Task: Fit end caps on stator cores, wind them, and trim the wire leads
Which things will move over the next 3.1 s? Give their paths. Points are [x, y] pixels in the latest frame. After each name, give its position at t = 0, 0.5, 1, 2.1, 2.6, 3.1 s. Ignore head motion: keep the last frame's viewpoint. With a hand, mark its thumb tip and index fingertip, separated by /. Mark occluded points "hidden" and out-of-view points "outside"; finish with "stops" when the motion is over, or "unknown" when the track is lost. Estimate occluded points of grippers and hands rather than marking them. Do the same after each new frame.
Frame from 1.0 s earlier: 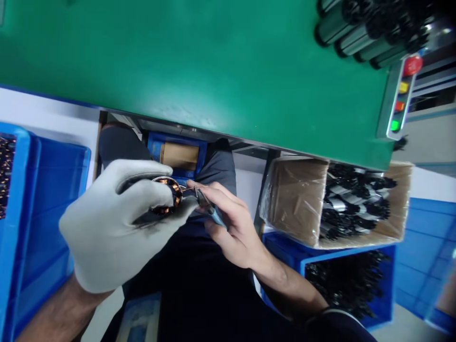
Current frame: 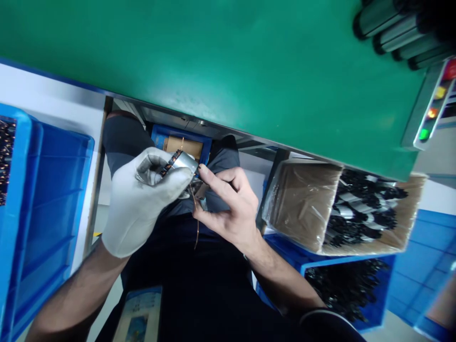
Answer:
blue-handled wire cutters: [200, 191] [209, 190] [196, 182] [174, 191] [191, 191] [217, 197]
copper-wound stator: [181, 166] [191, 168] [85, 182] outside hidden hidden
left hand: [192, 169]/[177, 171] [202, 169]/[185, 171] [87, 185]/[82, 185] outside outside unknown
right hand: [199, 198]/[194, 166] [202, 195]/[206, 166] [186, 186]/[182, 171] [166, 205]/[170, 190] [186, 207]/[180, 186] [240, 223]/[203, 185]

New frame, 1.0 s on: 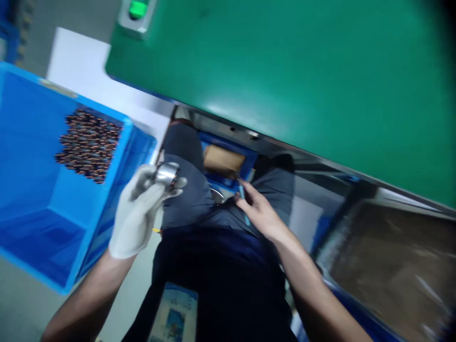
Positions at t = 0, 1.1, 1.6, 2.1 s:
blue-handled wire cutters: [242, 195] [218, 198] [237, 203] [277, 218]
copper-wound stator: [167, 176] [60, 197] hidden hidden
left hand: [164, 177]/[155, 176] [55, 180]/[68, 179] [30, 149]/[42, 149] outside
right hand: [231, 197]/[228, 180] [209, 210]/[212, 196] [230, 218]/[224, 194] [304, 257]/[259, 201]

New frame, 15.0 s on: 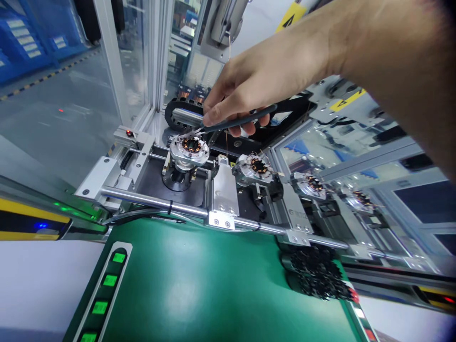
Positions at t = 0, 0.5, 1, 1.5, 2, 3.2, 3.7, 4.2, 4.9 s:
blue-handled wire cutters: [239, 121] [268, 239] outside [291, 326] stops
copper-wound stator: [191, 146] [191, 146] [191, 146] [191, 146] [183, 135] [201, 251] [162, 297] [180, 306] [180, 306]
copper-wound stator: [257, 166] [257, 166] [257, 166] [257, 166] hidden hidden [209, 308] [220, 305] [220, 305]
copper-wound stator: [312, 183] [312, 183] [312, 183] [312, 183] [312, 183] [312, 183] [312, 183] [312, 183] [313, 171]
copper-wound stator: [361, 199] [361, 199] [361, 199] [361, 199] [361, 199] [361, 199] [361, 199] [361, 199] [379, 185]

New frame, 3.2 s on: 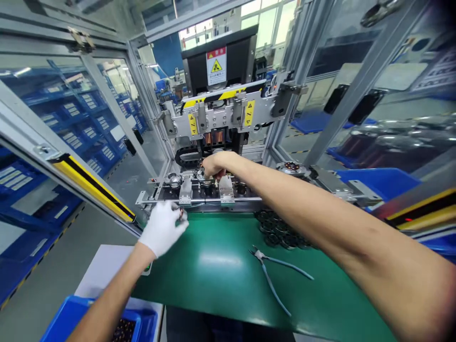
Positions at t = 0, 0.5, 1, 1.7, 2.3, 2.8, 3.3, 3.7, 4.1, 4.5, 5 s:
copper-wound stator: [181, 216] [179, 251] [182, 246] stops
copper-wound stator: [243, 171] [243, 171] [243, 171] [245, 165] [242, 166] [247, 162] [191, 272] [186, 264] stops
copper-wound stator: [291, 167] [291, 167] [291, 167] [292, 158] [295, 170] [300, 185] [250, 292] [208, 269] stops
unwound stator core with black end caps: hidden hidden hidden hidden hidden hidden hidden hidden hidden [274, 244] [279, 322]
unwound stator core with black end caps: hidden hidden hidden hidden hidden hidden hidden hidden [305, 249] [307, 244] [326, 326]
left hand: [181, 219]/[178, 219] [183, 260]/[179, 254] [210, 204]/[205, 195] [249, 176]/[237, 167] [246, 177]/[239, 169] [258, 166]/[241, 161] [192, 282]/[190, 285] [188, 269]/[188, 259] [268, 250]/[269, 235] [281, 250]/[275, 246] outside/[268, 286]

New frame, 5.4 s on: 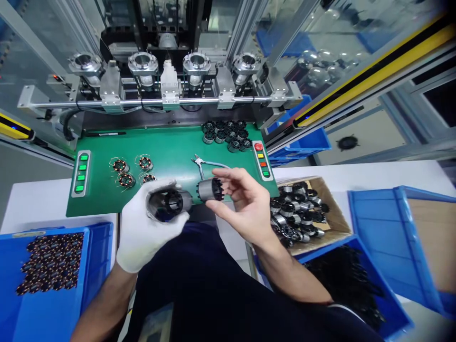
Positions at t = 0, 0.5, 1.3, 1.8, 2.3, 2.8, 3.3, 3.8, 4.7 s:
unwound stator core with black end caps: [170, 203] [175, 197] [172, 200] [112, 138] [49, 33] [65, 41] [74, 47] [87, 58] [87, 58]
unwound stator core with black end caps: [211, 189] [201, 190] [199, 190] [187, 122] [138, 52] [136, 51] [140, 57] [140, 60] [140, 60]
left hand: [185, 208]/[174, 184] [177, 201]/[176, 191] [174, 201]/[173, 190] [126, 155]/[126, 137] [73, 67]/[54, 39] [83, 75]/[73, 50] [87, 73]/[67, 49] [97, 87]/[85, 55] [209, 141]/[209, 139]
right hand: [203, 201]/[210, 175] [195, 197]/[197, 187] [193, 195]/[195, 186] [189, 133]/[183, 118] [144, 68]/[132, 50] [135, 75]/[133, 55] [129, 62]/[138, 51] [140, 92]/[135, 65] [224, 138]/[222, 139]

